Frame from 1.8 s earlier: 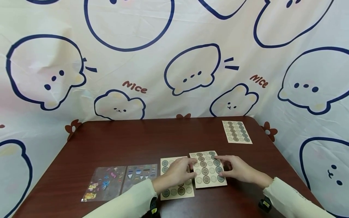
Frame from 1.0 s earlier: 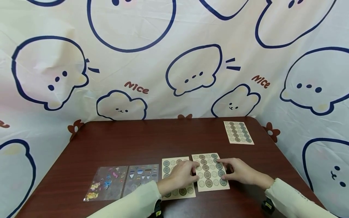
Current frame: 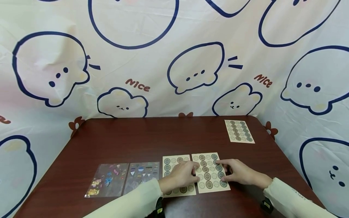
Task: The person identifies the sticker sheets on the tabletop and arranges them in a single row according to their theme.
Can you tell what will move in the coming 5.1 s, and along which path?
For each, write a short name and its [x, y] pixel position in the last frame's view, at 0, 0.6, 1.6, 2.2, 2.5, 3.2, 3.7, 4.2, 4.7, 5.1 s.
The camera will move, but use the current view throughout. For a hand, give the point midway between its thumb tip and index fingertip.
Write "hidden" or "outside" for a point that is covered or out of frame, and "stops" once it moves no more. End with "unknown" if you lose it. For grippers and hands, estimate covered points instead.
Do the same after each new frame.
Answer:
left hand: [193, 176] [196, 175] [193, 177] [192, 177] [193, 178] [196, 175] [196, 168] [195, 159] [194, 154] [194, 148]

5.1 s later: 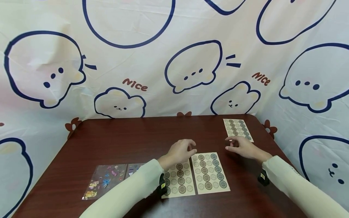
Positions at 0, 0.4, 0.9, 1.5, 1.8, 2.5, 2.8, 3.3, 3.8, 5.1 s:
cream sheet of round stickers: [238, 130] [238, 130] [238, 130] [238, 130] [237, 130] [228, 133] [221, 134] [213, 136] [207, 137] [204, 138]
left hand: [193, 148] [194, 144] [195, 141] [195, 138] [194, 138] stops
right hand: [222, 143] [224, 139] [229, 135] [236, 131] [241, 132] [232, 137] [225, 138] [217, 140] [209, 141] [206, 138]

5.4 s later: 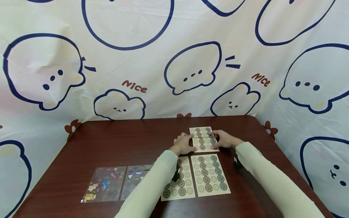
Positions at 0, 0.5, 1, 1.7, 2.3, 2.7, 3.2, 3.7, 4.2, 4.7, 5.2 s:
cream sheet of round stickers: [203, 139] [203, 138] [203, 138] [201, 138] [204, 138] [204, 138] [205, 139] [206, 140] [210, 142] [214, 144] [218, 148]
left hand: [192, 141] [192, 141] [192, 141] [191, 142] [193, 140] [194, 139] [194, 139] [195, 139] [199, 140] [202, 143] [207, 148]
right hand: [206, 140] [205, 139] [205, 139] [203, 138] [205, 136] [206, 136] [207, 137] [209, 138] [213, 139] [217, 142] [222, 144]

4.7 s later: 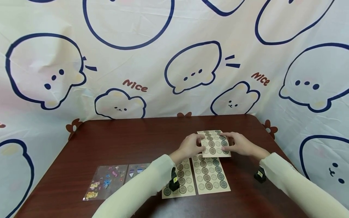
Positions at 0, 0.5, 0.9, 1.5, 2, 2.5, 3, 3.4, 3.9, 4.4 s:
cream sheet of round stickers: [214, 143] [218, 147] [222, 149] [225, 152] [227, 155] [230, 158] [234, 161] [237, 164] [239, 168] [239, 169]
left hand: [202, 142] [207, 146] [210, 149] [213, 152] [215, 155] [218, 157] [222, 162] [225, 165] [227, 168] [223, 175]
right hand: [217, 141] [222, 143] [225, 145] [228, 148] [229, 152] [233, 155] [236, 158] [238, 161] [240, 165] [239, 167]

